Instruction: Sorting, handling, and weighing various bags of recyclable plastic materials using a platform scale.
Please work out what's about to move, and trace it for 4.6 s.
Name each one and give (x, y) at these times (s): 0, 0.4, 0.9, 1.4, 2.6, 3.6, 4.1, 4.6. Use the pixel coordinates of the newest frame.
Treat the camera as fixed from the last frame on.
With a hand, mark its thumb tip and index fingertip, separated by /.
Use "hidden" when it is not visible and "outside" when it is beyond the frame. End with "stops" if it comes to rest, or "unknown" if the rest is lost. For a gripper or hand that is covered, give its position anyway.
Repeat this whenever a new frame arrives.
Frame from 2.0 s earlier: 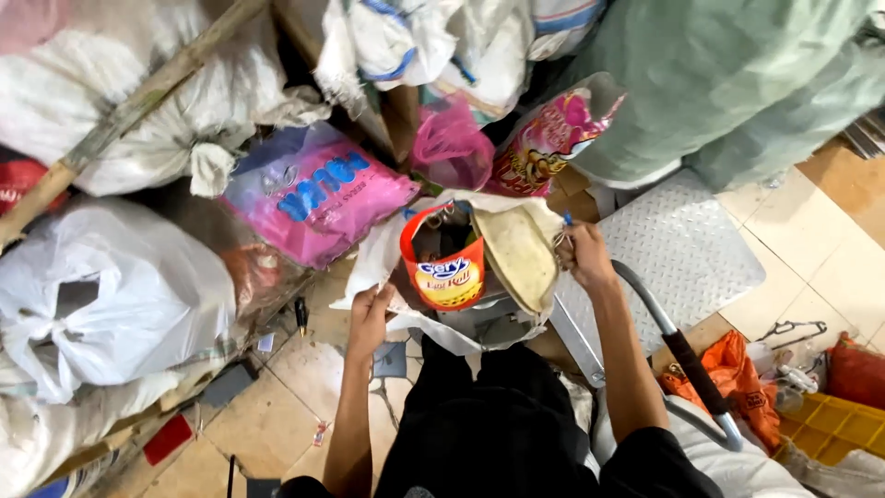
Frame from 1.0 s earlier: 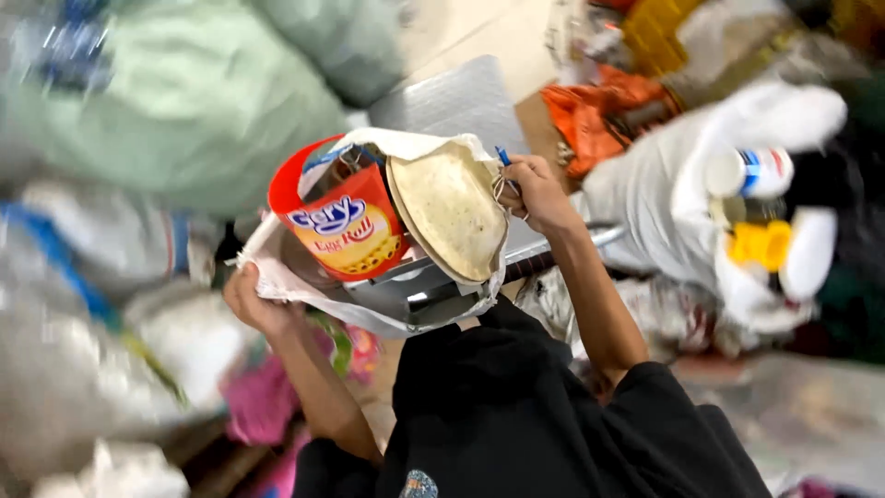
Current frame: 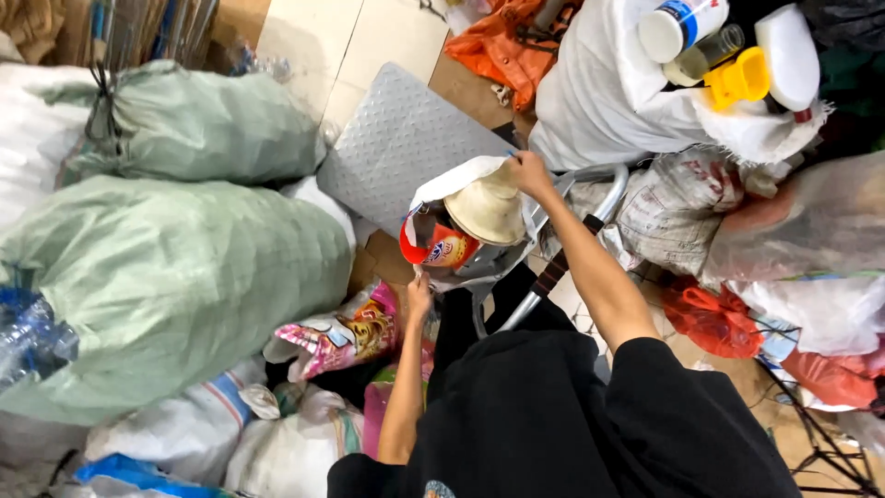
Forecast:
white sack of scrap with red Gery tin and cream lid: (467, 225) (469, 234) (472, 241) (450, 266) (667, 380) hidden hidden hidden
left hand: (425, 273)/(432, 285) (436, 278)/(439, 286) (454, 283)/(411, 267) (458, 286)/(408, 270) outside/(844, 494) outside outside outside
right hand: (504, 161)/(509, 166) (516, 178)/(522, 172) (545, 234)/(567, 228) (532, 241)/(535, 220) outside outside outside outside

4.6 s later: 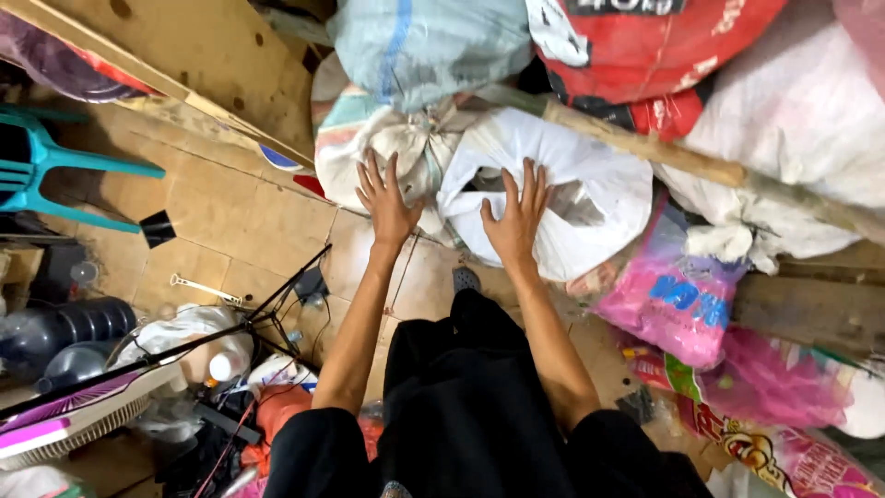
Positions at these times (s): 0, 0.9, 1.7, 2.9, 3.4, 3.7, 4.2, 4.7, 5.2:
left hand: (425, 200)/(395, 153) (275, 159)/(269, 151) (29, 49)/(4, 31) outside outside outside outside outside outside
right hand: (485, 200)/(504, 170) (326, 150)/(331, 117) (41, 111)/(7, 81) outside outside outside outside outside outside

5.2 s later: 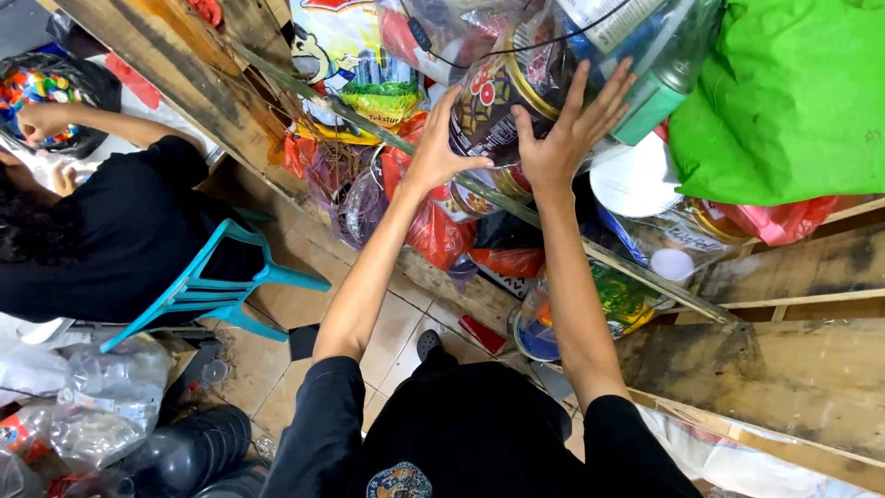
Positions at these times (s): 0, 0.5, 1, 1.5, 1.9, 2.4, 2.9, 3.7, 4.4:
left hand: (492, 167)/(455, 85) (490, 169)/(452, 87) (489, 169)/(451, 94) (490, 171)/(452, 95) (484, 184)/(453, 129) (566, 350)/(579, 319) outside outside outside
right hand: (512, 103)/(586, 65) (499, 113)/(576, 72) (496, 114)/(568, 75) (496, 121)/(568, 87) (492, 142)/(556, 103) (573, 320)/(611, 296) outside outside outside

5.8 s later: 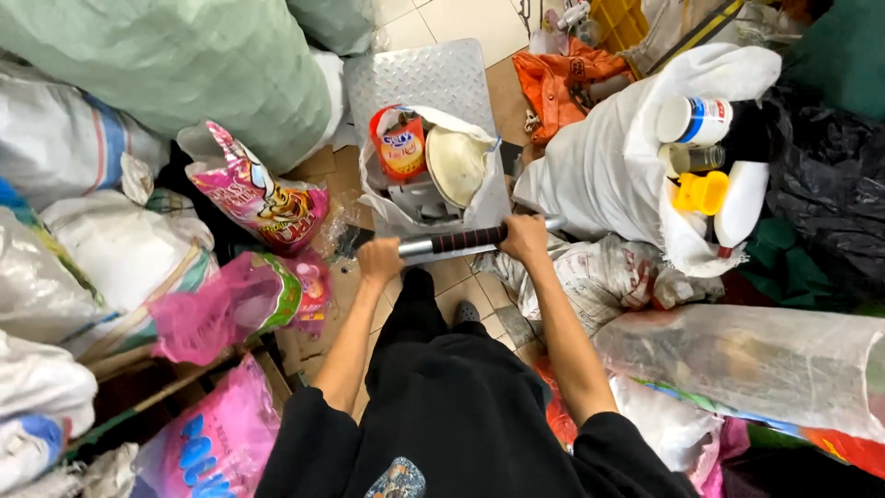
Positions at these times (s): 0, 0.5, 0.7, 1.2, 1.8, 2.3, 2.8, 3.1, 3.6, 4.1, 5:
grey metal platform trolley: (426, 138) (418, 133) (417, 125) (431, 120) (443, 85) (446, 56) (447, 26) (446, 21) outside outside outside
left hand: (402, 250)/(395, 249) (393, 234)/(388, 231) (387, 230)/(382, 228) (374, 213)/(369, 210) (385, 161)/(376, 159) (383, 113)/(379, 112) (383, 79)/(382, 77) (382, 59)/(379, 56) outside outside outside
right hand: (500, 237)/(504, 230) (490, 222)/(496, 218) (487, 225)/(490, 220) (477, 220)/(483, 216) (485, 172)/(489, 169) (492, 115)/(498, 110) (493, 66)/(498, 64) (481, 53)/(489, 50) outside outside outside

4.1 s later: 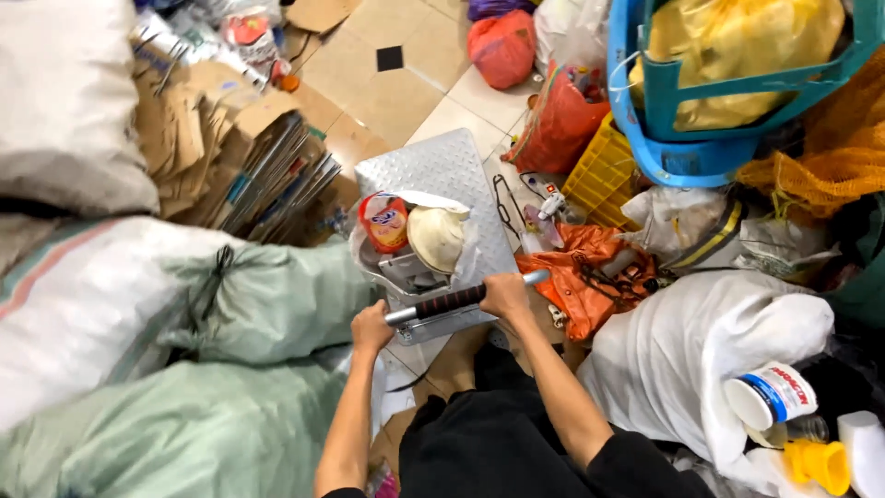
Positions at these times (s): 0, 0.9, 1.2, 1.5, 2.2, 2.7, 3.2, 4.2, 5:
grey metal platform trolley: (431, 228) (410, 147) (403, 133) (401, 105) (379, 42) (358, 12) outside outside outside
left hand: (388, 319)/(386, 314) (361, 205)/(364, 205) (359, 180)/(363, 178) (363, 149)/(366, 147) (350, 72)/(349, 70) (303, 36)/(305, 31) outside outside outside
right hand: (485, 297)/(488, 292) (451, 174)/(453, 170) (446, 147)/(449, 142) (446, 107)/(448, 102) (422, 28)/(423, 24) (373, 0)/outside outside outside outside

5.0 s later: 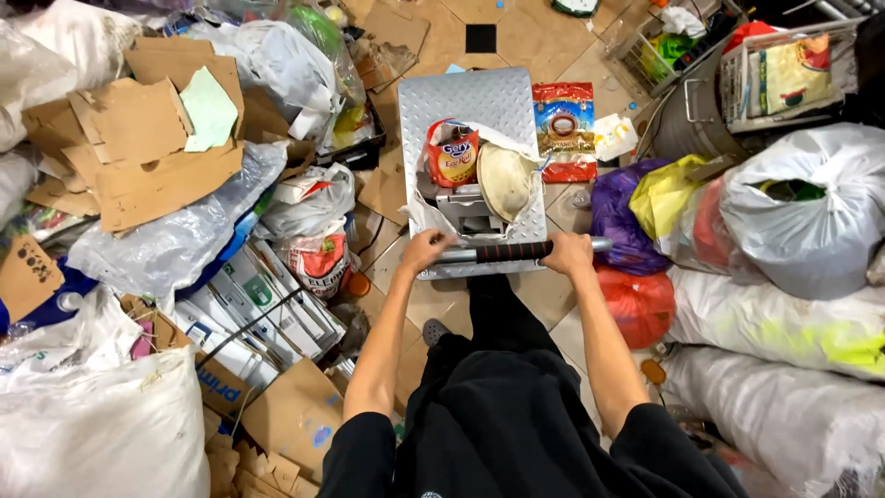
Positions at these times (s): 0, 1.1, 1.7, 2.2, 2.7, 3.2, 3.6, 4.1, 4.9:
white sack of scrap with red Gery tin and cream lid: (474, 183) (493, 118) (484, 123) (435, 49) outside outside outside outside outside
grey metal platform trolley: (473, 169) (233, 29) stops
left hand: (455, 242)/(443, 239) (449, 142)/(440, 149) (433, 135)/(430, 139) (363, 62)/(375, 63) (86, 134)/(103, 134) (5, 196)/(11, 191) outside/(18, 180) outside (13, 160)/(25, 171)
right hand: (544, 255)/(549, 246) (546, 126)/(550, 127) (552, 138)/(549, 136) outside/(519, 4) outside outside outside outside outside

